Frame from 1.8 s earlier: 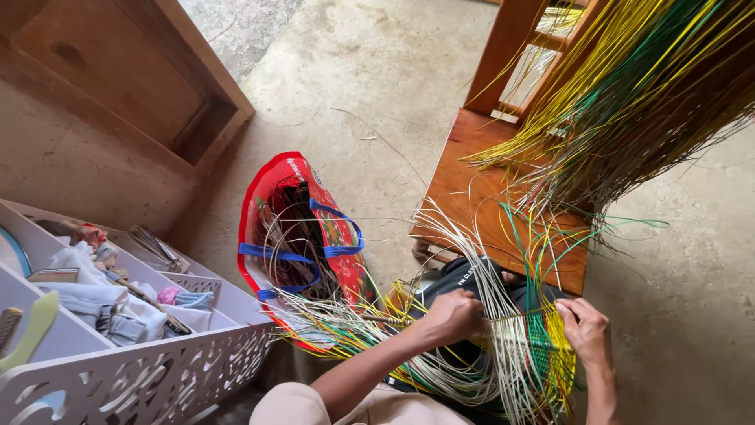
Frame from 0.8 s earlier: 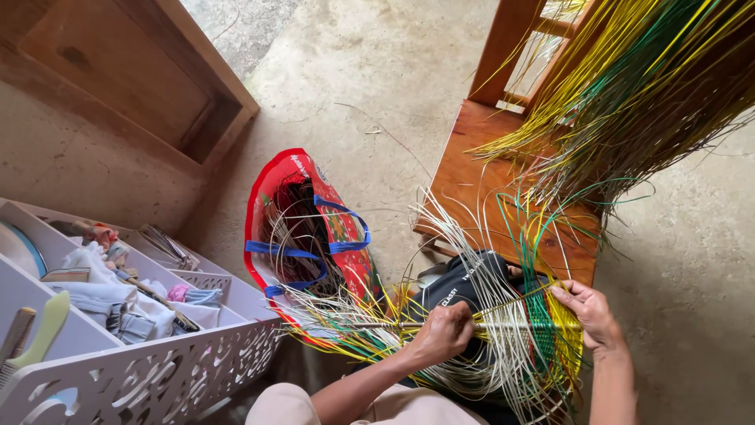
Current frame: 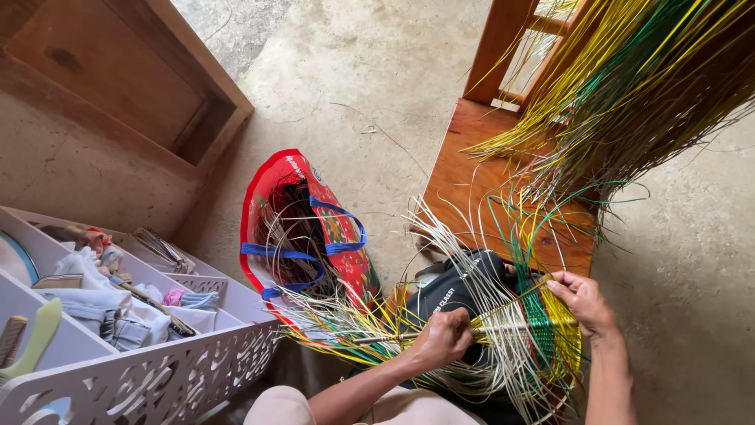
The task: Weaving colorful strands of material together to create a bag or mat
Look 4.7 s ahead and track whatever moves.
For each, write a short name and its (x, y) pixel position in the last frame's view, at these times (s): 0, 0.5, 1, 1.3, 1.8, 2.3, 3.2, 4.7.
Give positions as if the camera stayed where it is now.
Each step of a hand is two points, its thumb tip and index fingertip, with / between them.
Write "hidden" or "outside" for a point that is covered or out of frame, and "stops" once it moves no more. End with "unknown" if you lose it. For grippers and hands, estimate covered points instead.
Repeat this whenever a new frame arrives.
left hand: (467, 332)/(465, 336) (464, 333)/(464, 338) (465, 334)/(463, 338) (462, 330)/(460, 335) (464, 332)/(463, 333) (462, 322)/(458, 325) (422, 323)/(419, 328) (442, 330)/(438, 318)
right hand: (549, 286)/(545, 282) (542, 289)/(537, 286) (540, 288)/(535, 289) (553, 278)/(542, 270) (549, 286)/(542, 285) (573, 311)/(567, 307) (576, 317)/(586, 306) (447, 330)/(444, 332)

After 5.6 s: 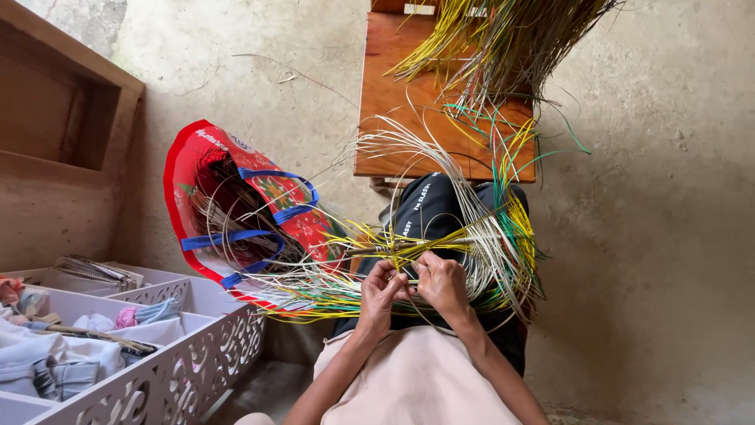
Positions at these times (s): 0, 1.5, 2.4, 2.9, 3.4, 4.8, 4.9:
partly woven yellow, white and green strand piece: (448, 250) (442, 250) (442, 250) (442, 250) (432, 249) stops
left hand: (404, 274)/(398, 267) (406, 263)/(409, 267) (403, 263)/(410, 264) (406, 265)/(414, 264) (398, 265)/(403, 253) stops
right hand: (416, 265)/(419, 272) (410, 267)/(397, 258) (412, 263)/(408, 262) (408, 273)/(408, 274) (487, 287)/(489, 297) (419, 276)/(426, 286) (417, 275)/(426, 285)

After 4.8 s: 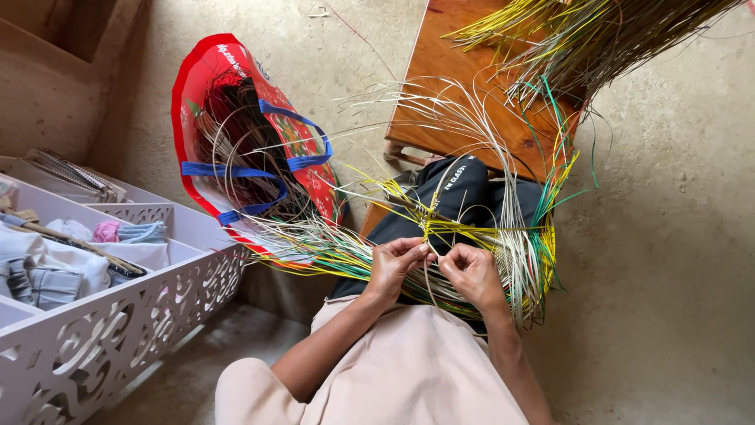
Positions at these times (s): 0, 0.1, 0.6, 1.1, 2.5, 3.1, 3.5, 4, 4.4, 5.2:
right hand: (440, 264)/(446, 275) (438, 262)/(445, 274) (439, 262)/(446, 274) (427, 262)/(434, 274) (435, 261)/(438, 275) (445, 264)/(446, 275) (444, 265)/(445, 275) (441, 246)/(442, 257) (437, 250)/(436, 256) (431, 246)/(437, 254)

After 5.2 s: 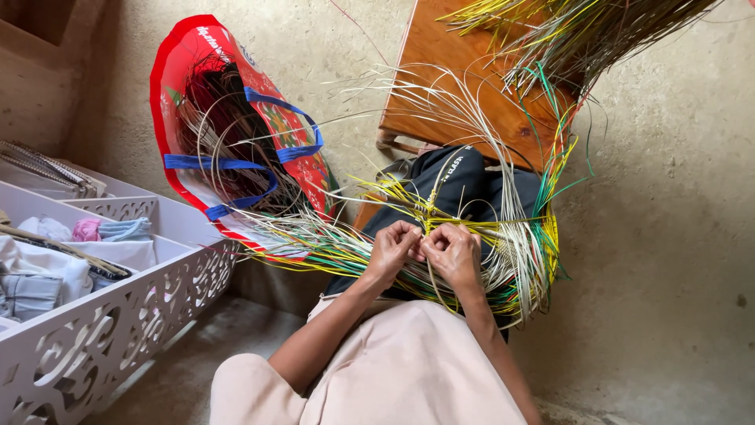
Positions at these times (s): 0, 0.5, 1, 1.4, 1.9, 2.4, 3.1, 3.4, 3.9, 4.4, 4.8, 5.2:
partly woven yellow, white and green strand piece: (465, 230) (466, 230) (462, 228) (461, 230) (460, 233) (460, 238) (459, 236) (458, 238) stops
left hand: (419, 230)/(419, 235) (409, 222)/(409, 227) (402, 218)/(403, 221) (402, 212)/(401, 217) (343, 168)/(342, 172) (313, 177)/(316, 180) (289, 160)/(291, 163) (289, 159)/(291, 162) (387, 242)/(387, 244) (398, 241)/(396, 242) (397, 239)/(394, 242) (391, 242)/(388, 249)
right hand: (424, 241)/(430, 249) (423, 237)/(432, 243) (422, 229)/(441, 210) (416, 236)/(431, 214) (412, 246)/(424, 220) (410, 256)/(422, 224) (416, 255)/(414, 230) (414, 253)/(414, 233) (418, 252)/(411, 240) (408, 251)/(408, 248) stops

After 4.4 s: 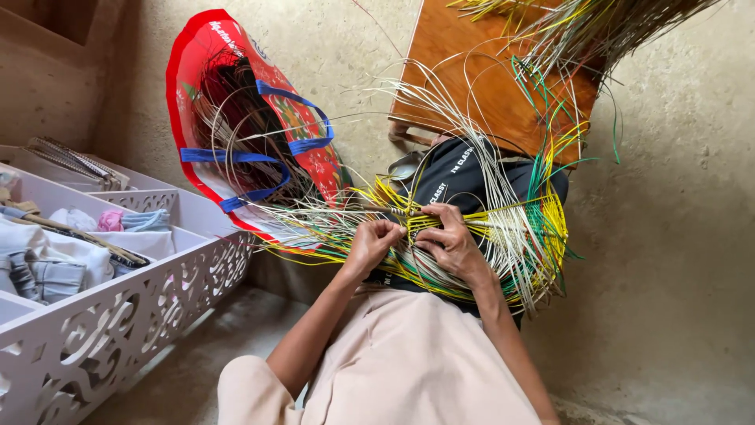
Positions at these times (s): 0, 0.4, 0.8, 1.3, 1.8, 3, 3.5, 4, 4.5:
partly woven yellow, white and green strand piece: (460, 229) (460, 230) (460, 230) (461, 230) (463, 230) (469, 220) (474, 221) (475, 224) (469, 220)
left hand: (406, 232)/(404, 233) (405, 230)/(402, 233) (399, 233)/(396, 240) (404, 232)/(404, 231) (404, 246)/(408, 242) (421, 215)/(428, 207) (428, 215)/(437, 203) (437, 217)/(445, 208) (409, 220)/(405, 226)
right hand: (415, 241)/(415, 238) (414, 240)/(416, 240) (414, 241)/(416, 242) (415, 244)/(414, 242) (411, 242)/(417, 242) (435, 240)/(431, 237) (428, 228)/(422, 230) (449, 227)/(440, 228) (419, 244)/(435, 249)

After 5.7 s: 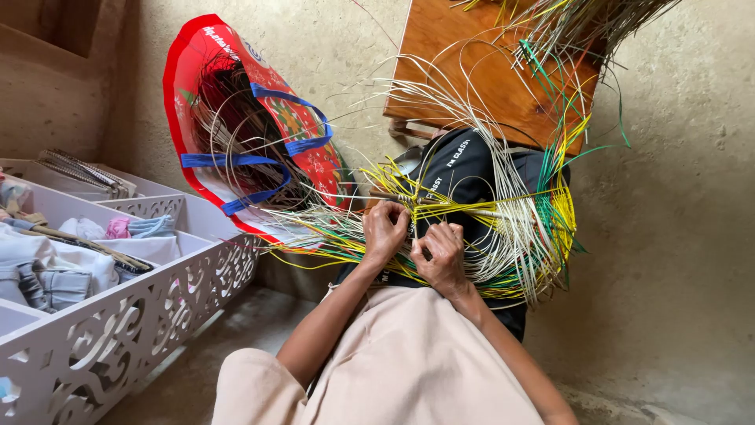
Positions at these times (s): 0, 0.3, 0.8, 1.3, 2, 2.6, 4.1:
partly woven yellow, white and green strand piece: (458, 217) (458, 213) (458, 215) (458, 217) (473, 226) (461, 221) (467, 221)
left hand: (408, 212)/(405, 215) (391, 222)/(382, 216) (432, 210)/(426, 203) (435, 210)/(431, 205) (453, 219)/(447, 209) (411, 236)/(408, 237) (400, 220)/(407, 220)
right hand: (412, 237)/(421, 252) (423, 235)/(426, 240) (454, 184)/(452, 179) (447, 192)/(445, 194) (492, 218)/(493, 209) (490, 220)/(486, 219) (416, 248)/(418, 256)

